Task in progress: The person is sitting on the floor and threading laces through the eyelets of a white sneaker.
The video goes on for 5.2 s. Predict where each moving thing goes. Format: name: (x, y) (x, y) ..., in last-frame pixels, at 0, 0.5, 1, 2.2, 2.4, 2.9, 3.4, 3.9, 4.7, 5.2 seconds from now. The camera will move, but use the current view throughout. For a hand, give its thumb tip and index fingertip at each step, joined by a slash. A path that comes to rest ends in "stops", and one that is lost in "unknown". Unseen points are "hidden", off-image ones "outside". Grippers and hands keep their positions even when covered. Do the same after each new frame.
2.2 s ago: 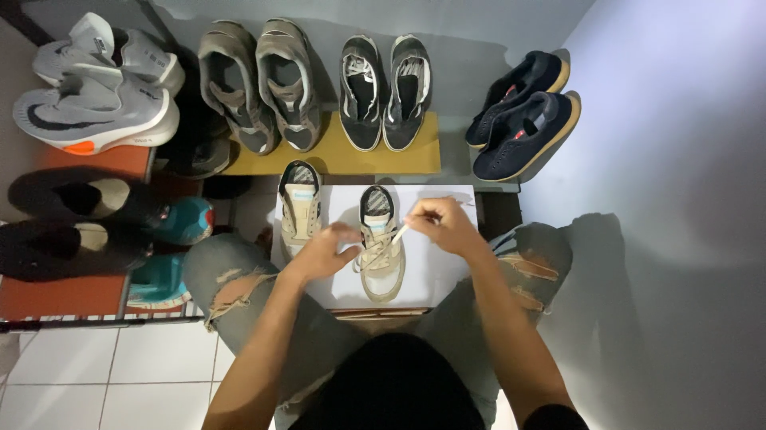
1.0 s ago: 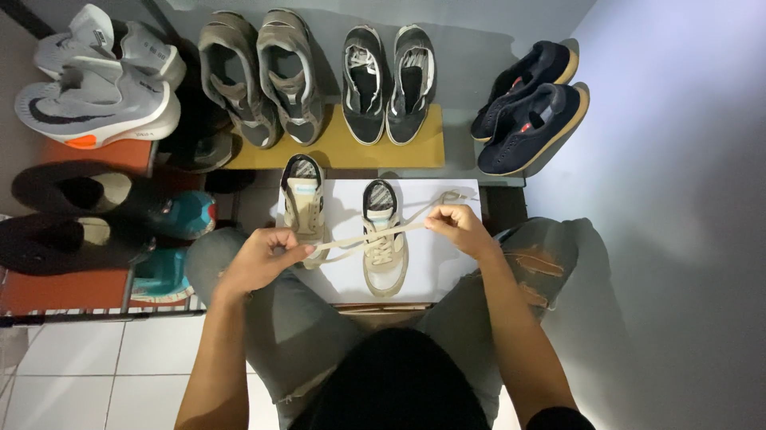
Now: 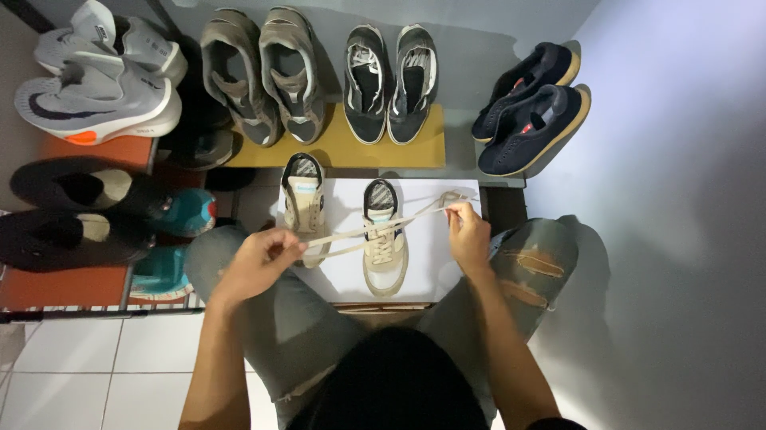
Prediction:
cream shoelace: (373, 232) (429, 208) (426, 233) (409, 235) (410, 236) (406, 234) (406, 234) (405, 235) (405, 234) (392, 238)
left hand: (302, 246)/(297, 261) (438, 211)/(447, 195) (516, 232)/(515, 242) (386, 213)/(388, 213) (382, 218)/(386, 222) (379, 223)/(381, 223) (381, 230)/(388, 228) stops
right hand: (448, 212)/(448, 211) (403, 239)/(412, 231) (405, 237)/(412, 239) (393, 243)/(398, 241) (395, 244)/(398, 242) (394, 239)/(396, 237) (393, 239)/(397, 236) (390, 239)/(395, 237) (394, 238)/(397, 238) (398, 237)/(403, 216)

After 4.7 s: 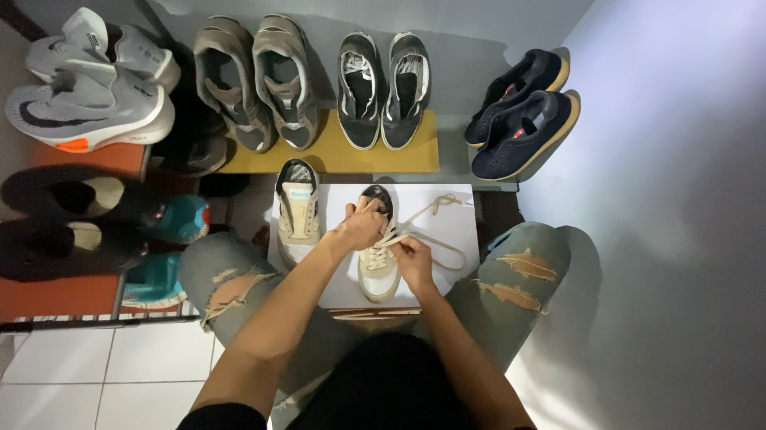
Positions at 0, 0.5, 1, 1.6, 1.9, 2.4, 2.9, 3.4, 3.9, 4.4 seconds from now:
cream shoelace: (400, 238) (388, 243) (383, 243) (381, 244) (381, 244) (379, 245) (380, 244) (376, 243) (378, 244) (384, 244)
left hand: (380, 239)/(382, 234) (379, 237)/(381, 235) (377, 238)/(379, 236) (380, 239)/(381, 239) (380, 237)/(380, 240) (374, 240)/(373, 240) (375, 242)/(376, 239) (363, 238)/(363, 238) (374, 238)/(372, 230) (373, 238)/(372, 235)
right hand: (389, 242)/(392, 242) (393, 242)/(398, 221) (389, 244)/(387, 221) (392, 245)/(389, 228) (389, 244)/(388, 227) (383, 244)/(386, 225) (385, 245)/(391, 228) (384, 243)/(389, 228) (386, 245)/(382, 225) (392, 240)/(396, 236)

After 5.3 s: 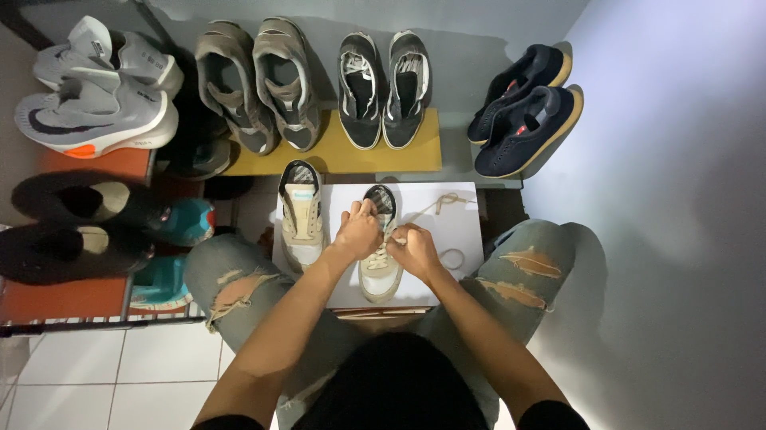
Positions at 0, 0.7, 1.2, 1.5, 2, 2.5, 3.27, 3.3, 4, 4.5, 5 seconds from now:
cream shoelace: (393, 240) (394, 240) (387, 245) (384, 246) (383, 246) (381, 245) (376, 242) (376, 242) (369, 237) (362, 230) (355, 226)
left hand: (380, 237)/(373, 228) (383, 241)/(373, 223) (381, 241)/(374, 231) (380, 237)/(372, 232) (379, 239)/(375, 237) (374, 241)/(368, 233) (361, 236)/(355, 242) (358, 236)/(354, 242) (336, 231)/(340, 238) (313, 213)/(319, 213) (278, 199)/(284, 194)
right hand: (386, 240)/(392, 240) (391, 236)/(392, 242) (393, 247)/(395, 223) (378, 251)/(382, 219) (386, 255)/(384, 229) (381, 254)/(387, 233) stops

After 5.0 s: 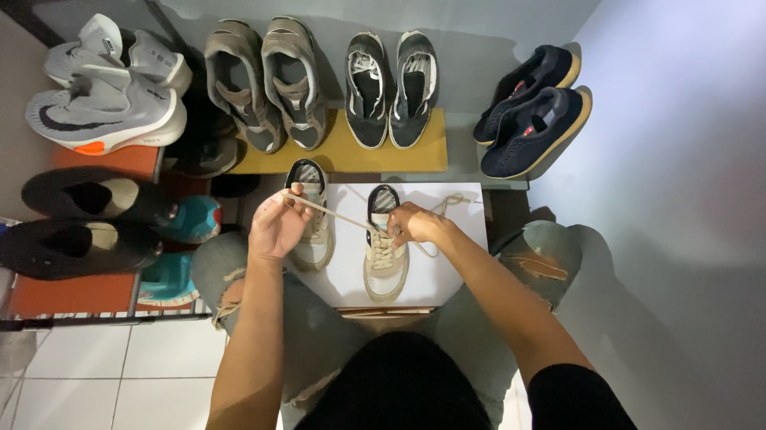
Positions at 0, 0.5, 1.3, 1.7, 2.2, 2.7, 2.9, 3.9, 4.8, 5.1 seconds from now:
cream shoelace: (361, 226) (353, 223) (360, 242) (385, 249) (385, 247) (383, 245) (380, 241) (358, 226) stops
left hand: (285, 198)/(291, 193) (241, 183)/(250, 179) (297, 200)/(295, 196) (386, 249)/(374, 248) (380, 241)/(378, 237) (376, 234)/(374, 238) (366, 227)/(367, 235) (319, 209)/(315, 214) (295, 198)/(293, 206) (322, 208)/(317, 216)

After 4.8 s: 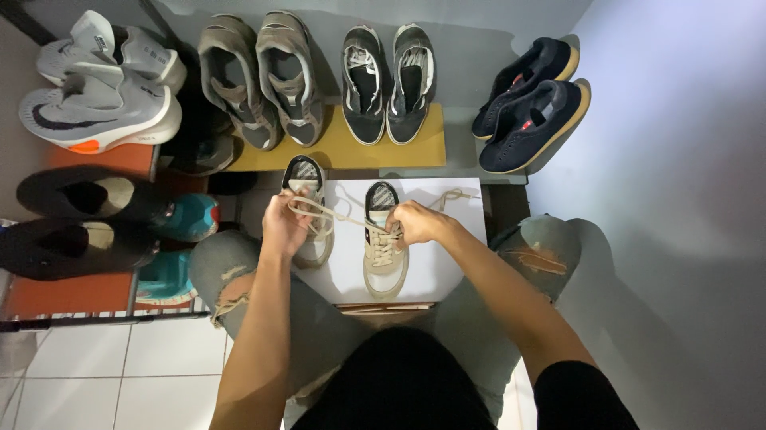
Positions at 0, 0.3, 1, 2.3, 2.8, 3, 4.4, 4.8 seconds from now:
cream shoelace: (354, 222) (358, 225) (392, 240) (386, 241) (382, 241) (379, 239) (372, 237) (374, 235)
left hand: (291, 196)/(289, 203) (319, 205)/(314, 214) (380, 238)/(383, 236) (381, 234)/(379, 233) (378, 233)/(375, 229) (370, 230)/(367, 228) (343, 228)/(340, 230) (348, 228)/(347, 227)
right hand: (399, 251)/(391, 234) (401, 251)/(387, 224) (402, 239)/(402, 234) (394, 227)/(382, 220) (390, 233)/(392, 234) (388, 231)/(392, 233) (400, 232)/(398, 240) (394, 236)/(393, 238)

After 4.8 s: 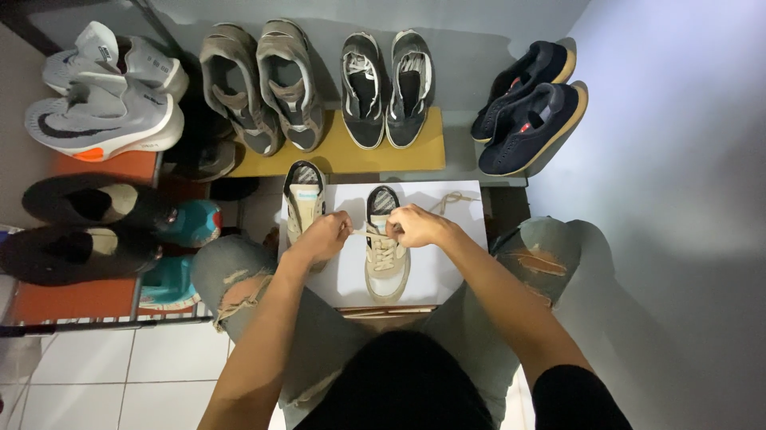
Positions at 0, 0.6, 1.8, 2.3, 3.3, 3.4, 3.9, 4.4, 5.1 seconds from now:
left hand: (349, 231)/(348, 231) (366, 237)/(363, 239) (362, 241)/(363, 245) (367, 246)/(364, 249) (361, 239)/(357, 243) (362, 238)/(360, 242) (353, 240)/(352, 240) (369, 236)/(365, 237) (334, 225)/(333, 230)
right hand: (395, 239)/(394, 240) (388, 242)/(389, 235) (388, 242)/(390, 236) (390, 246)/(391, 238) (392, 236)/(390, 239) (393, 236)/(392, 237) (393, 242)/(391, 239) (375, 241)/(371, 237) (398, 245)/(396, 245)

